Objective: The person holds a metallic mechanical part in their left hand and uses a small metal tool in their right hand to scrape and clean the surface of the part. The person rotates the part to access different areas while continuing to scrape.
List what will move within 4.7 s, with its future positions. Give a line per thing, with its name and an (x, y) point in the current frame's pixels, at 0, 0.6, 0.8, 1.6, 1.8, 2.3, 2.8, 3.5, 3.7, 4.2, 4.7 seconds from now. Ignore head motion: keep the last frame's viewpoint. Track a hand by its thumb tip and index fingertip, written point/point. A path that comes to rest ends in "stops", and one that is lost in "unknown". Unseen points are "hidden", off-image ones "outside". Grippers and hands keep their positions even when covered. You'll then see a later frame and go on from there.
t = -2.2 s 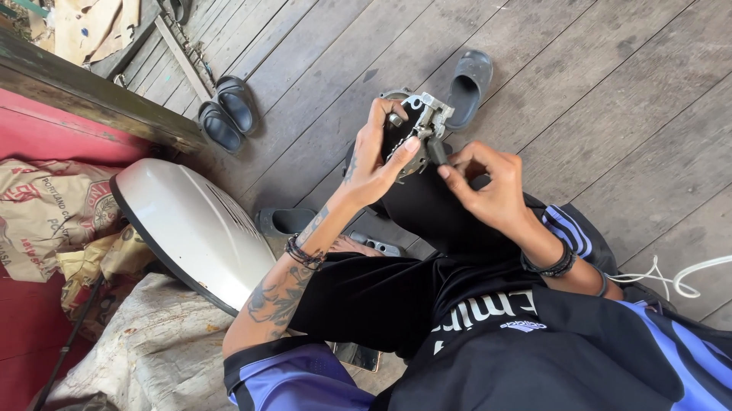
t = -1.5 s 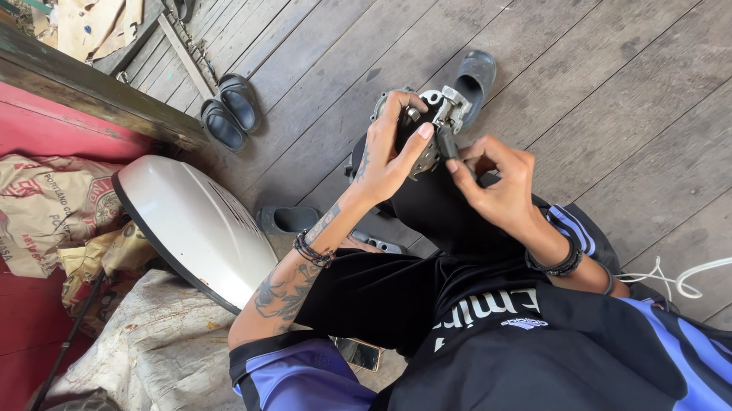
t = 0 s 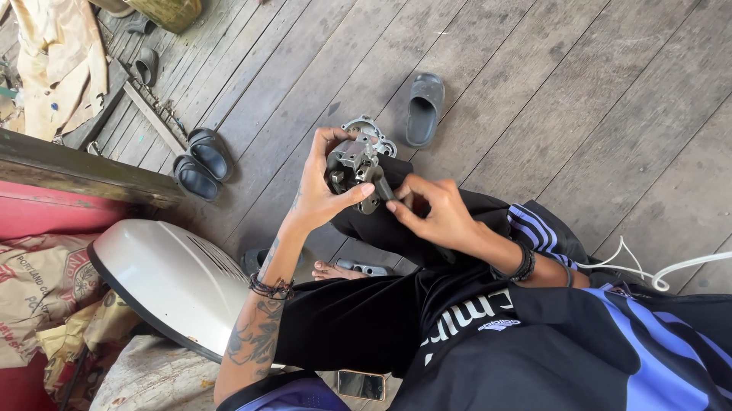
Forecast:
flat metal scraper tool: (397, 204) (396, 204) (393, 211) (405, 196) (401, 210) (406, 204) (409, 207) (408, 195) (408, 184) (410, 178) (401, 188)
left hand: (368, 188)/(344, 140) (370, 201)/(346, 140) stops

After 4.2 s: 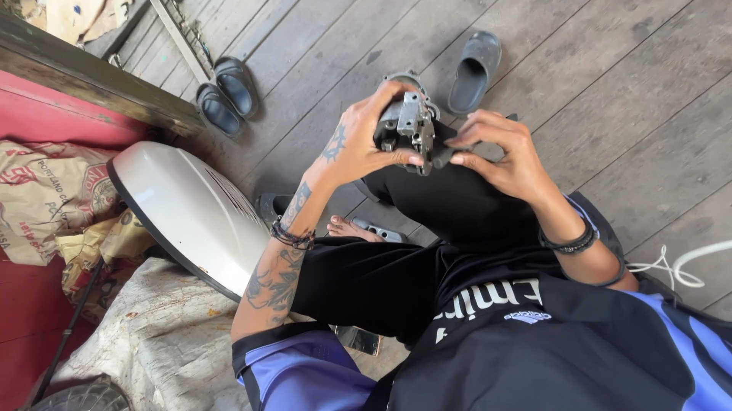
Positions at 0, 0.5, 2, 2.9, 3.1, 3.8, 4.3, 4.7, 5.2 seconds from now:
flat metal scraper tool: (467, 144) (456, 153) (456, 118) (465, 134) (465, 137) (452, 182) (454, 173) stops
right hand: (447, 158)/(451, 149) (439, 163)/(446, 152) (441, 128)/(445, 116) (448, 137)/(456, 133) (448, 138)/(456, 134) (439, 177)/(452, 180) (440, 167)/(449, 173) (441, 162)/(451, 166) (441, 158)/(455, 165)

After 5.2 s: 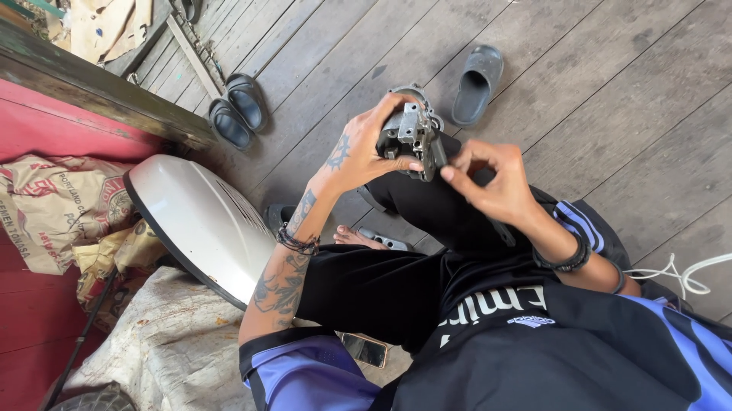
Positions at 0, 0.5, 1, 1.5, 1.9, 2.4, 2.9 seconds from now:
flat metal scraper tool: (459, 179) (473, 175) (471, 185) (472, 190) (472, 188) (467, 190) (457, 189)
right hand: (442, 166)/(455, 173) (444, 139)/(456, 156) (445, 155)/(454, 168) (445, 161)/(455, 171) (445, 161)/(455, 172) (443, 164)/(451, 174) (440, 179)/(449, 182)

